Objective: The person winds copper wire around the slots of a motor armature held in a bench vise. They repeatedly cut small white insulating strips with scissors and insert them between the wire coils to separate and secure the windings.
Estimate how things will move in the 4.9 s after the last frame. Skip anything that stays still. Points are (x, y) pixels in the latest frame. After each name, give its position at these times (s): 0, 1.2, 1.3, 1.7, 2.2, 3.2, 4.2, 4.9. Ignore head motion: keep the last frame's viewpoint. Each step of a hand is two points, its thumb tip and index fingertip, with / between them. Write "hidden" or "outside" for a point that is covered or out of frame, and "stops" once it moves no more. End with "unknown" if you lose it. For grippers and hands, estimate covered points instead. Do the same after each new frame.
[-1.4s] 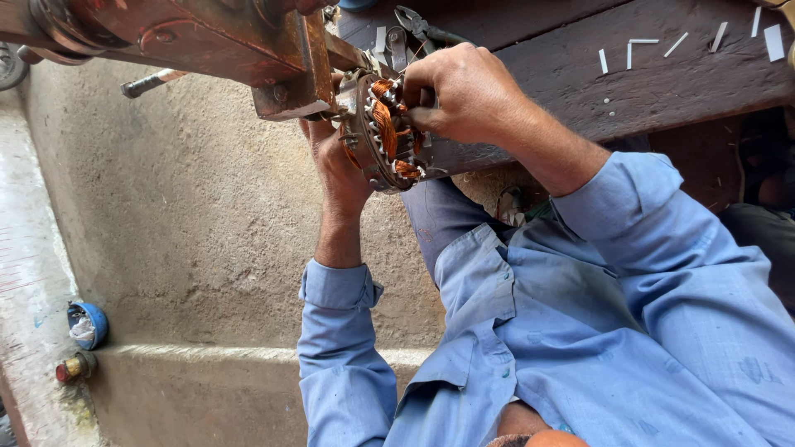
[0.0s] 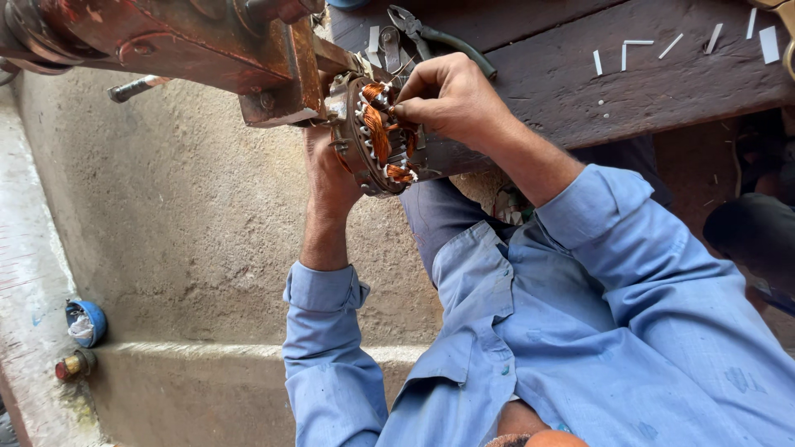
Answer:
left hand: (387, 151)/(374, 135) (371, 143)/(358, 129) (373, 141)/(356, 127) (386, 155)/(376, 135) (390, 157)/(381, 145) (395, 170)/(389, 160) (375, 135)/(355, 117) (396, 144)/(381, 123)
right hand: (400, 107)/(402, 107) (413, 135)/(396, 112) (416, 141)/(396, 115) (422, 148)/(401, 138) (404, 119)/(400, 103) (406, 119)/(410, 108) (404, 146)/(395, 120) (401, 134)/(400, 114)

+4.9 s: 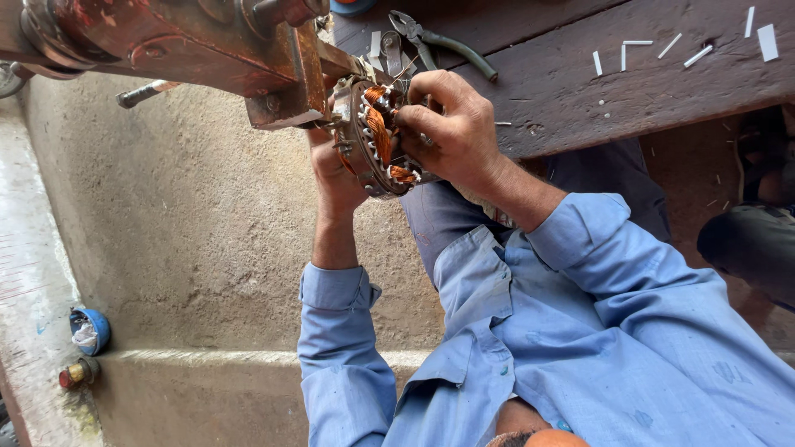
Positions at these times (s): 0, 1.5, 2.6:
left hand: (398, 146)/(383, 125) (387, 147)/(375, 128) (377, 127)/(363, 103)
right hand: (402, 135)/(402, 116) (409, 114)/(404, 104) (396, 114)/(399, 108)

